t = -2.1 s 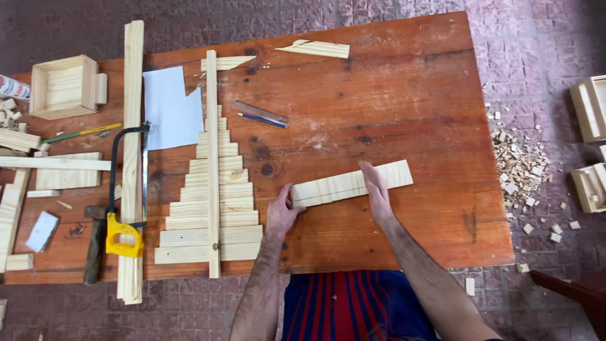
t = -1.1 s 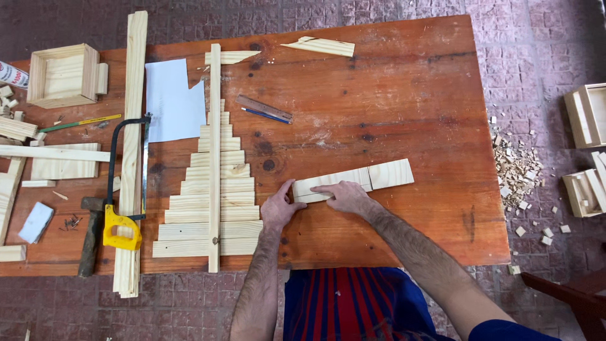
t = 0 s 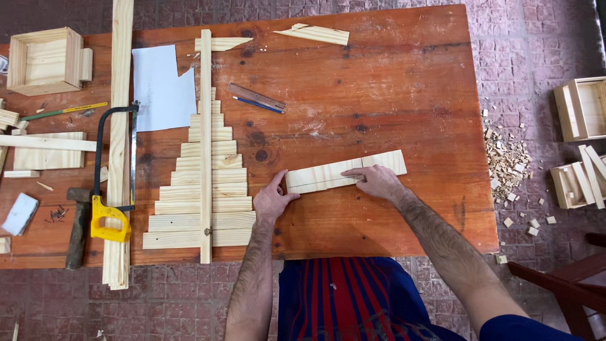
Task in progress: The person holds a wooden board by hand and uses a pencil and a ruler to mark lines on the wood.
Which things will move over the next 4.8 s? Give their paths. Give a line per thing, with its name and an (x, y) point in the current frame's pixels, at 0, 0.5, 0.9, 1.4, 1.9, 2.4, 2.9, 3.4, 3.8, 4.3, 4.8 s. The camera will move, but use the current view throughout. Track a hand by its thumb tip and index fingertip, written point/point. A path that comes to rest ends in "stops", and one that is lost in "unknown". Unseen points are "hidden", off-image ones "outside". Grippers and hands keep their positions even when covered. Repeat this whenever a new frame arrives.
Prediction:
right hand: (361, 184)/(344, 174) (374, 179)/(357, 170) (378, 178)/(361, 169) (378, 177)/(362, 169) (379, 178)/(364, 169) (378, 177)/(364, 168) (376, 177)/(364, 168) (369, 178)/(364, 169) (368, 178)/(365, 169) (366, 177)/(367, 163) (291, 123)/(293, 113)

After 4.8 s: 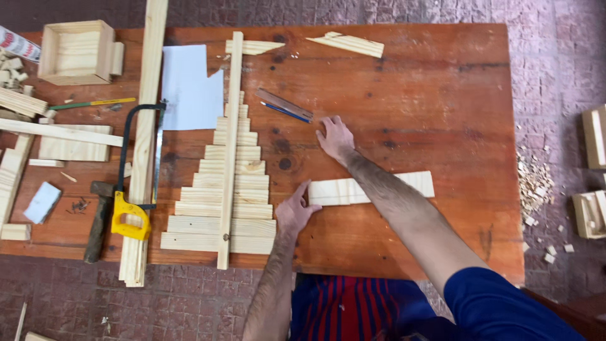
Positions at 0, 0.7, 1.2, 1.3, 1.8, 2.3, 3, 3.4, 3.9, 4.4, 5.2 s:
clear plastic ruler: (285, 103) (286, 98) (291, 103) (303, 101) (389, 182) (387, 200) (389, 184) (386, 180) stops
left hand: (319, 207)/(308, 181) (321, 203)/(311, 178) (320, 204)/(311, 177) (321, 204)/(311, 177) (342, 199)/(321, 169) (379, 202)/(375, 175) (381, 197)/(355, 168) (368, 192)/(353, 171) (365, 190)/(356, 175) stops
right hand: (318, 133)/(321, 123) (302, 121)/(311, 106) (315, 121)/(318, 110) (328, 120)/(329, 116) (382, 213)/(384, 209) (382, 214)/(399, 208) (391, 198)/(387, 182) (388, 188)/(380, 177) stops

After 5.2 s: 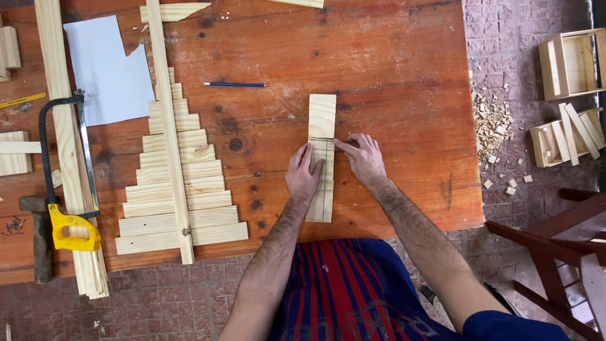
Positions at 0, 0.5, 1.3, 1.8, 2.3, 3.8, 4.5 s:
clear plastic ruler: (339, 146) (339, 146) (341, 145) (341, 145) (341, 145) (311, 170) (310, 169)
left hand: (323, 159)/(312, 144) (324, 160)/(310, 145) (323, 159)/(310, 145) (324, 160)/(310, 144) (324, 160)/(310, 144) (312, 155)/(312, 133) (309, 154)/(303, 132)
right hand: (345, 154)/(336, 144) (345, 153)/(336, 143) (346, 154)/(347, 140) (347, 154)/(347, 141) (347, 154)/(347, 140) (326, 181)/(329, 168) (315, 177)/(316, 150)

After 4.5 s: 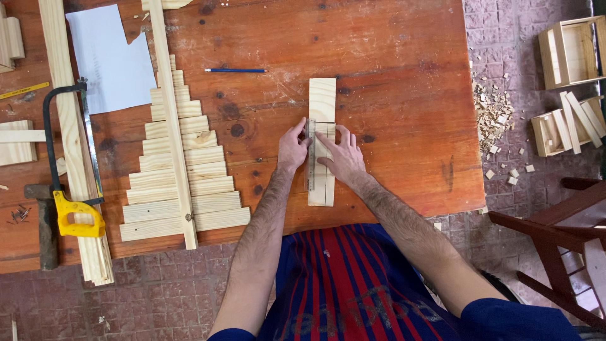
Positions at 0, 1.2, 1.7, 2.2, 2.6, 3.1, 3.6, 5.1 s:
pine board with marked lines: (322, 142) (321, 134) (320, 133) (321, 132) (321, 133) (319, 130) (312, 98) (312, 101)
clear plastic ruler: (312, 155) (310, 150) (310, 150) (310, 149) (310, 149) (307, 193) (303, 184) (304, 184)
left hand: (310, 140)/(305, 118) (309, 135)/(304, 114) (307, 136)/(302, 115) (306, 135)/(301, 114) (307, 134)/(302, 115) (304, 177)/(303, 158) (302, 168)/(299, 152) (302, 165)/(300, 150)
right hand: (318, 161)/(318, 134) (318, 152)/(313, 127) (318, 151)/(312, 127) (315, 158)/(312, 128) (317, 185)/(314, 131) (316, 182)/(314, 127) (309, 151)/(307, 95) (306, 152)/(307, 95)

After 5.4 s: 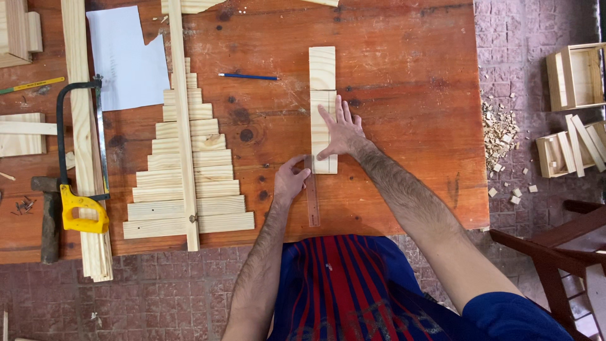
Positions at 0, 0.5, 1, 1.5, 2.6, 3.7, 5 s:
pine board with marked lines: (323, 111) (318, 125) (320, 129) (301, 125) (292, 143) (295, 150) (216, 172)
clear plastic ruler: (312, 191) (309, 182) (299, 178) stops
left hand: (308, 172)/(308, 157) (302, 163)/(301, 157) (296, 159)/(292, 152) (310, 135)/(303, 125) (263, 129)/(273, 127) (286, 134)/(284, 132) (230, 165)/(205, 165)
right hand: (317, 161)/(320, 107) (330, 171)/(323, 125) (328, 159)/(340, 124) (334, 167)/(340, 126) (372, 140)/(365, 142) (312, 184)/(315, 174) (228, 124)/(228, 117)

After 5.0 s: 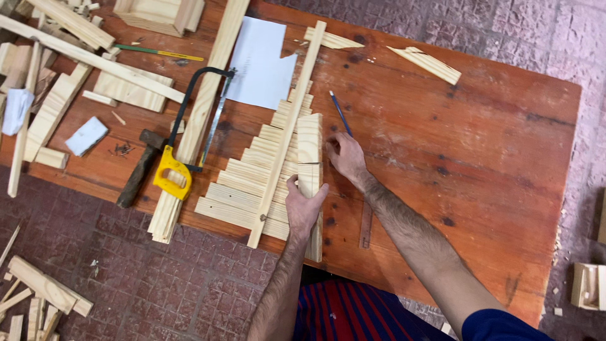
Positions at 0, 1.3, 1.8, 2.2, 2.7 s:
pine board with marked lines: (310, 185) (201, 218) (250, 187) (335, 171) (469, 215)
yellow-handled hacksaw: (194, 132) (199, 113) (230, 96) (425, 80) outside
left hand: (328, 185)/(299, 175) (220, 212)/(188, 220) (273, 191)/(235, 185) (351, 187)/(321, 161) (469, 233)/(475, 198)
right hand: (324, 145)/(325, 139) (190, 183)/(194, 177) (262, 139)/(268, 131) (430, 143)/(436, 163) (596, 294)/(573, 299)

